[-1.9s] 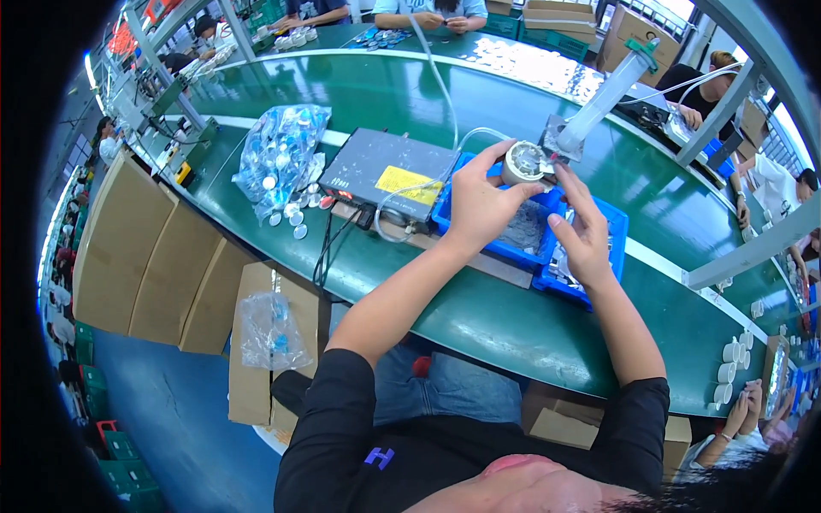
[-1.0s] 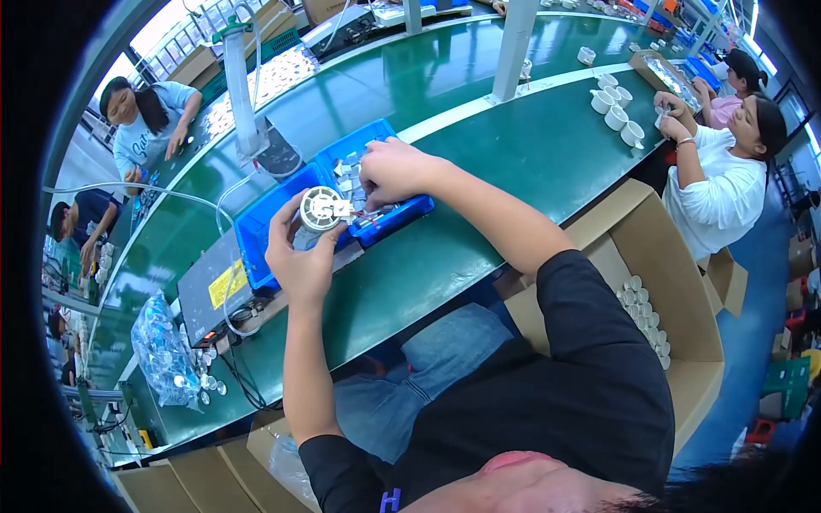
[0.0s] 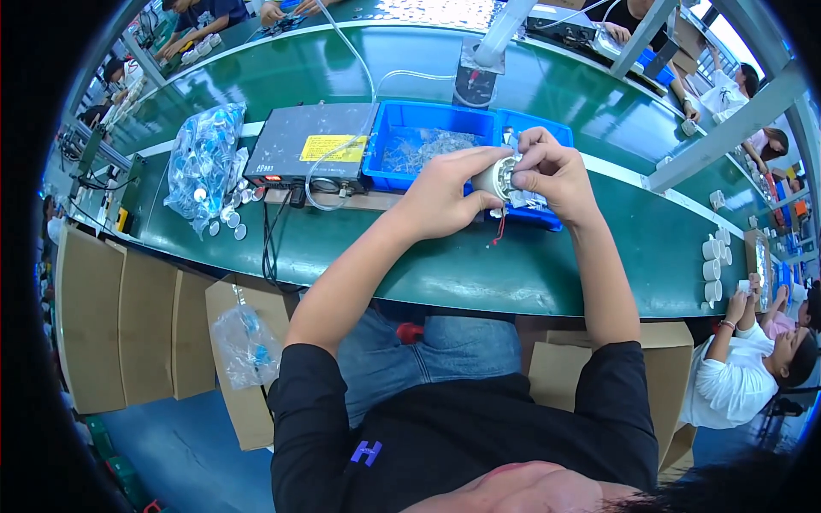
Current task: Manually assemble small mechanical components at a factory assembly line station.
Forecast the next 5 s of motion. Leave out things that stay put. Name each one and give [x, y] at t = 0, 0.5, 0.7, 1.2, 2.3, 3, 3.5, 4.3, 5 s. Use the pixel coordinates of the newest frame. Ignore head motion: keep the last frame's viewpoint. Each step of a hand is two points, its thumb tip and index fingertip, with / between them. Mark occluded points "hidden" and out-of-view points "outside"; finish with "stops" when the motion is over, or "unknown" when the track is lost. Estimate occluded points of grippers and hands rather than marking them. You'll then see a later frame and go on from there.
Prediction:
white round plastic housing with wires: [500, 177] [501, 165] [499, 165] [493, 158] [489, 156] [471, 102] [480, 126] [540, 104] [540, 104]
white round plastic housing with wires: [665, 164] [665, 164] [665, 164] [665, 164] [665, 164] [665, 164] [665, 164] [627, 140] [487, 137]
left hand: [488, 205]/[507, 154] [492, 190]/[499, 140] [491, 188]/[499, 139] [491, 184]/[492, 139] [482, 176]/[481, 138] [478, 126]/[454, 88] [487, 154]/[470, 113] [517, 249]/[533, 252] [495, 184]/[489, 133]
right hand: [514, 183]/[514, 164] [514, 167]/[510, 136] [511, 163]/[507, 139] [507, 159]/[507, 140] [498, 169]/[496, 139] [494, 168]/[498, 115] [518, 136]/[511, 123] [617, 132]/[626, 129] [502, 185]/[498, 150]

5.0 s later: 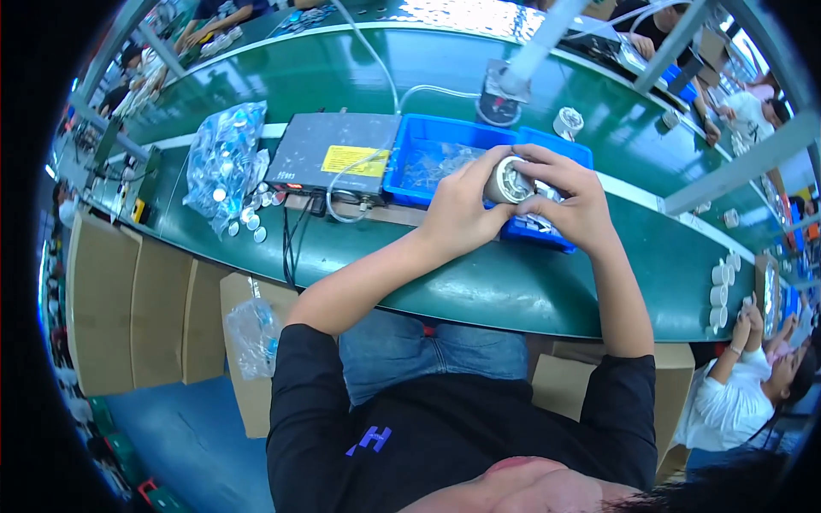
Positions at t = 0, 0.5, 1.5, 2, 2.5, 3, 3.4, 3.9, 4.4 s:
white round plastic housing with wires: [509, 181] [486, 143] [468, 116] [515, 187] [518, 197] [525, 213] [515, 189] [510, 187] [508, 181]
left hand: [513, 205]/[511, 155] [496, 170]/[483, 120] [478, 143]/[462, 96] [500, 204]/[505, 157] [506, 216]/[524, 171] [508, 232]/[530, 189] [507, 218]/[517, 173] [516, 212]/[519, 177] [511, 207]/[520, 175]
right hand: [520, 207]/[518, 173] [518, 147]/[515, 134] [528, 143]/[500, 110] [538, 198]/[544, 192] [554, 185]/[554, 173] [534, 219]/[540, 212] [541, 188]/[537, 172] [532, 196]/[537, 169] [524, 196]/[527, 178]

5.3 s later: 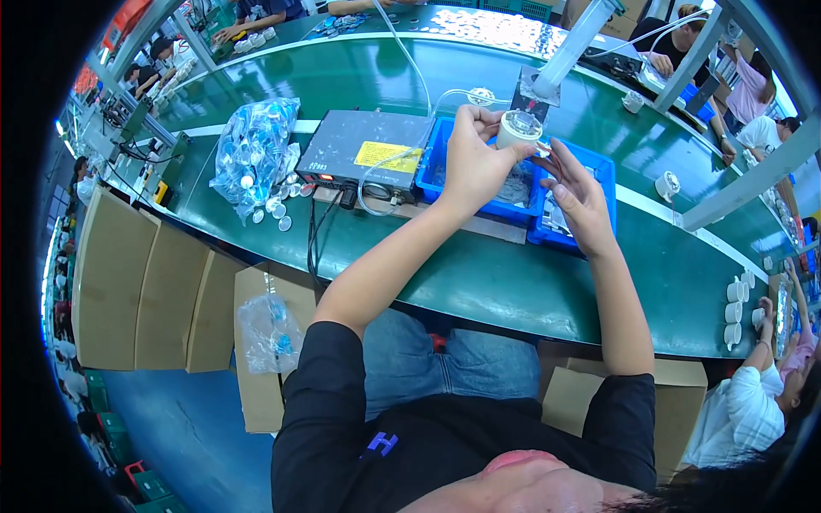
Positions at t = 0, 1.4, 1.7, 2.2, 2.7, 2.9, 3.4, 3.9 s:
white round plastic housing with wires: [520, 132] [600, 142] stops
white round plastic housing with wires: [667, 185] [662, 173] [593, 175] [526, 176] [511, 137] [512, 132] [517, 122] [501, 116]
left hand: [527, 153]/[494, 121] [547, 254]/[559, 255] [541, 208]/[548, 177] [536, 204]/[533, 150] [530, 166]/[510, 124] [531, 161]/[510, 120] [534, 156]/[511, 111] [519, 148]/[494, 104]
right hand: [549, 185]/[548, 142] [646, 170]/[654, 162] [595, 193]/[599, 160] [553, 188]/[552, 170] [549, 133]/[545, 130] [549, 123]/[543, 116] [564, 132]/[546, 113] [556, 136]/[529, 111]

